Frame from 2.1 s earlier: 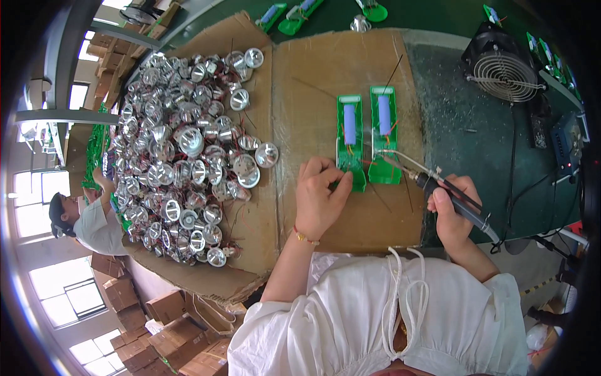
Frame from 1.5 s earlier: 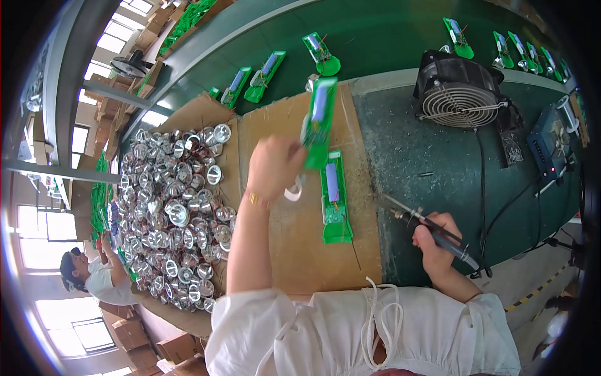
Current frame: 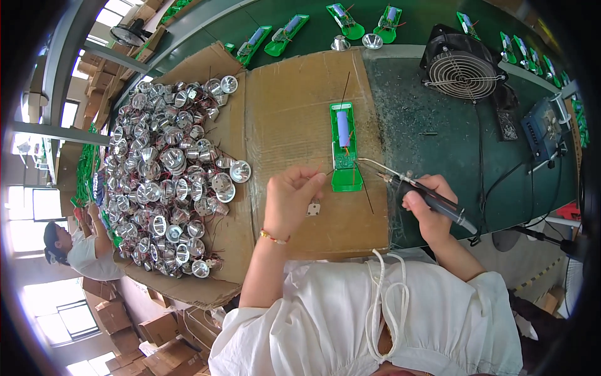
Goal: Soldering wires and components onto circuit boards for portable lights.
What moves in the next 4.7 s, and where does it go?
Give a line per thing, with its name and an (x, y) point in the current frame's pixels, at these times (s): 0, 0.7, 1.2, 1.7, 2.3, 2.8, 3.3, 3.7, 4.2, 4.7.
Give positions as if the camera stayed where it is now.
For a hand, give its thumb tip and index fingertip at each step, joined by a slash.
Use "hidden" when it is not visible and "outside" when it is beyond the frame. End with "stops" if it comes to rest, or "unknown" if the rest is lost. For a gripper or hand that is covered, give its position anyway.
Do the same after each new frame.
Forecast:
soldering iron: (434, 199) (418, 196) (422, 197) (426, 200) (431, 198) (441, 187) (439, 191) (436, 189) (445, 183) (443, 189)
green light housing with battery and circuit board: (286, 35) (286, 35) (286, 35) (286, 35) (286, 35) (286, 35) (286, 35) (308, 32) (337, 151) (337, 151)
silver reflector cup with wires: (313, 207) hidden hidden (336, 197) (333, 191) (331, 186) (333, 27) stops
left hand: (322, 174)/(320, 174) (332, 173)/(327, 176) (333, 173)/(328, 176) (343, 176)/(338, 175) (345, 173)/(340, 176) (326, 170)/(324, 171) (323, 26)/(318, 29) (311, 54)/(304, 30) (267, 143)/(246, 139) (202, 150)/(203, 149)
right hand: (409, 191)/(416, 185) (392, 186)/(400, 185) (400, 189)/(407, 184) (403, 192)/(410, 187) (412, 187)/(417, 183) (425, 175)/(429, 174) (417, 178)/(424, 179) (416, 179)/(423, 178) (428, 167)/(430, 167) (423, 173)/(427, 172)

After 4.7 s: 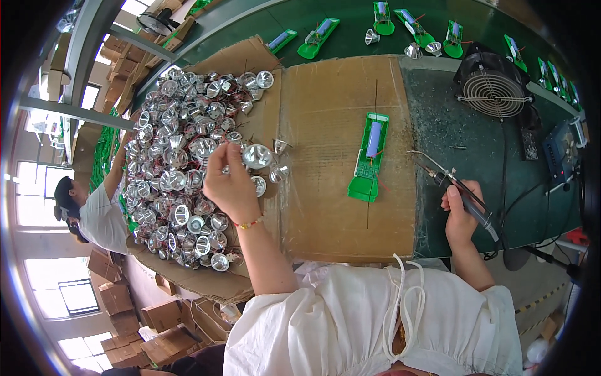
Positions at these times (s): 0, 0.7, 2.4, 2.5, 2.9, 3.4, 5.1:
soldering iron: (468, 203) (442, 218) (444, 214) (444, 214) (445, 214) (444, 213) (439, 208)
silver reflector cup with wires: (256, 156) (339, 190) hidden hidden (343, 193) (344, 193) hidden
left hand: (237, 142)/(237, 142) (354, 183)/(351, 186) (357, 182)/(354, 188) (357, 182)/(354, 188) (356, 186)/(353, 183) (355, 187)/(350, 182) (360, 185)/(356, 187)
right hand: (451, 186)/(454, 185) (415, 207)/(423, 203) (425, 202)/(431, 199) (425, 202)/(431, 199) (426, 203)/(432, 200) (423, 200)/(429, 199) (420, 197)/(426, 196)

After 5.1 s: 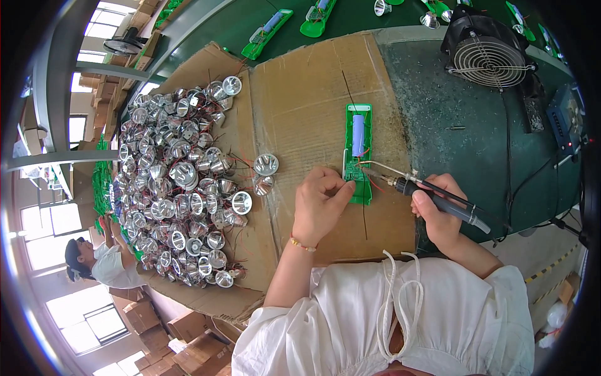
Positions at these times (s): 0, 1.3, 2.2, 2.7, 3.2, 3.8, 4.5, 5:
soldering iron: (439, 201) (470, 189) (477, 182) (454, 209) (450, 205) (453, 208) (457, 207) (452, 205)
green light housing with battery and circuit board: (318, 15) (342, 30) (367, 142) stops
silver reflector cup with wires: (263, 184) hidden hidden (348, 211) hidden hidden hidden hidden
left hand: (350, 184)/(345, 185) (346, 55)/(331, 38) (258, 146)/(249, 145) (353, 178)/(348, 174) (362, 175)/(357, 175) stops
right hand: (417, 192)/(423, 188) (445, 176)/(451, 174) (455, 163)/(456, 162) (427, 200)/(434, 193) (423, 197)/(432, 191) stops

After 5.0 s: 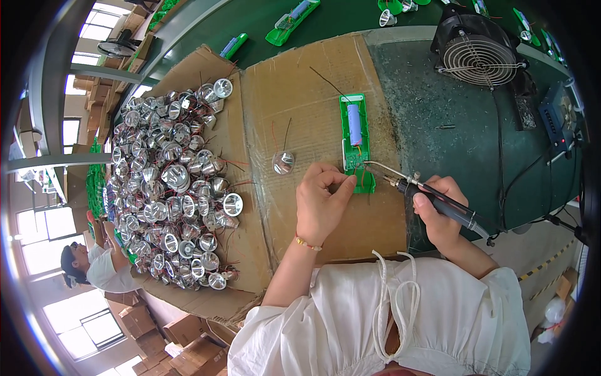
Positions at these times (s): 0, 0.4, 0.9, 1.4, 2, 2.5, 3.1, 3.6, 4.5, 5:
soldering iron: (443, 204) (446, 203) (443, 203) (435, 195) (449, 196) (464, 181) (459, 181) (465, 181) (435, 205) (442, 209)
green light housing with battery and circuit board: (356, 143) (356, 143) (356, 143) (356, 143) (356, 143) (370, 77) (392, 4) stops
green light housing with battery and circuit board: (293, 21) (293, 21) (293, 21) (293, 21) (293, 21) (293, 21) (333, 61) (349, 155) stops
silver reflector cup with wires: hidden hidden hidden hidden hidden (375, 131) (373, 19) stops
silver reflector cup with wires: (284, 163) (284, 163) (284, 163) (284, 163) (284, 163) (284, 163) (290, 166) (295, 168) (339, 222) (341, 225)
left hand: (351, 178)/(346, 177) (352, 178)/(347, 177) (352, 177)/(345, 177) (350, 171)/(341, 177) (349, 171)/(339, 178) (359, 112)/(352, 117) (342, 102)/(315, 84) (304, 140)/(297, 146) (339, 188)/(336, 191) (344, 190)/(341, 193)
right hand: (416, 194)/(422, 190) (419, 192)/(425, 191) (416, 193)/(423, 188) (410, 184)/(417, 183) (425, 184)/(430, 180) (442, 163)/(446, 163) (434, 167)/(440, 168) (444, 163)/(447, 162) (406, 198)/(413, 193) (416, 199)/(423, 196)

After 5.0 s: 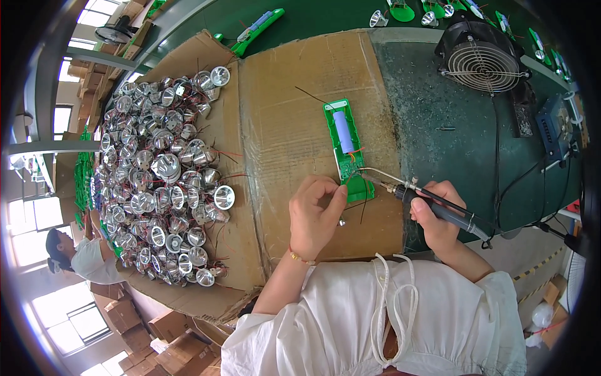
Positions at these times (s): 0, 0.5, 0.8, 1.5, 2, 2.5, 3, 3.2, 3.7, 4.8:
soldering iron: (439, 210) (444, 206) (444, 207) (432, 203) (441, 202) (463, 186) (458, 190) (457, 184) (463, 182) (445, 202)
green light housing with battery and circuit board: (348, 151) (348, 151) (348, 151) (348, 151) (348, 151) (351, 143) (377, 0) stops
green light housing with battery and circuit board: (257, 31) (257, 31) (257, 31) (257, 31) (257, 31) (257, 31) (281, 20) (296, 38) (355, 142) (355, 142)
silver reflector cup with wires: (340, 222) (342, 221) (342, 222) (350, 221) (347, 221) (351, 216) (354, 15) stops
left hand: (341, 187)/(337, 189) (342, 185)/(338, 188) (344, 186)/(338, 189) (344, 183)/(338, 188) (343, 183)/(338, 188) (344, 175)/(337, 179) (273, 41)/(260, 32) (295, 71)/(278, 67) (234, 147)/(231, 143) (353, 174)/(348, 179)
right hand: (414, 199)/(421, 196) (418, 195)/(426, 191) (420, 195)/(427, 191) (406, 193)/(413, 192) (419, 190)/(424, 187) (446, 170)/(449, 169) (434, 172)/(440, 172) (435, 169)/(440, 169) (442, 163)/(443, 165) (419, 190)/(427, 187)

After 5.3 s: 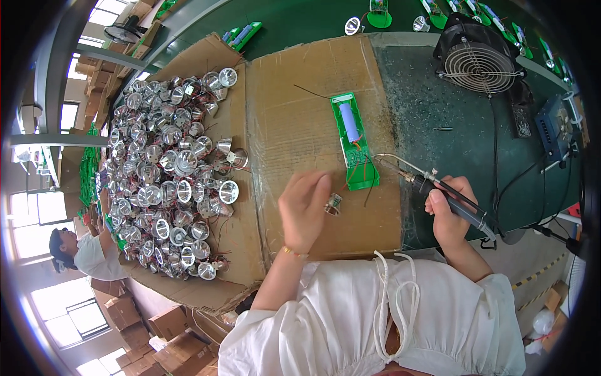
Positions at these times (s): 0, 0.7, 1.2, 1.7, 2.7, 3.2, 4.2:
soldering iron: (455, 204) (437, 195) (445, 196) (463, 189) (453, 185) (461, 183) (461, 184)
green light housing with battery and circuit board: (245, 36) (245, 36) (245, 36) (245, 36) (293, 21) (329, 98) (355, 145)
silver reflector cup with wires: (332, 204) (349, 212) (349, 212) (323, 19) stops
left hand: (327, 180)/(327, 175) (351, 174)/(345, 182) (351, 173)/(347, 182) (337, 163)/(333, 164) (279, 45)/(280, 24) (334, 127)/(319, 87) (296, 203)/(270, 192)
right hand: (431, 189)/(437, 186) (410, 183)/(419, 182) (420, 182)/(426, 180) (445, 171)/(448, 170) (430, 170)/(437, 171) (440, 161)/(441, 166) (441, 162)/(442, 164)

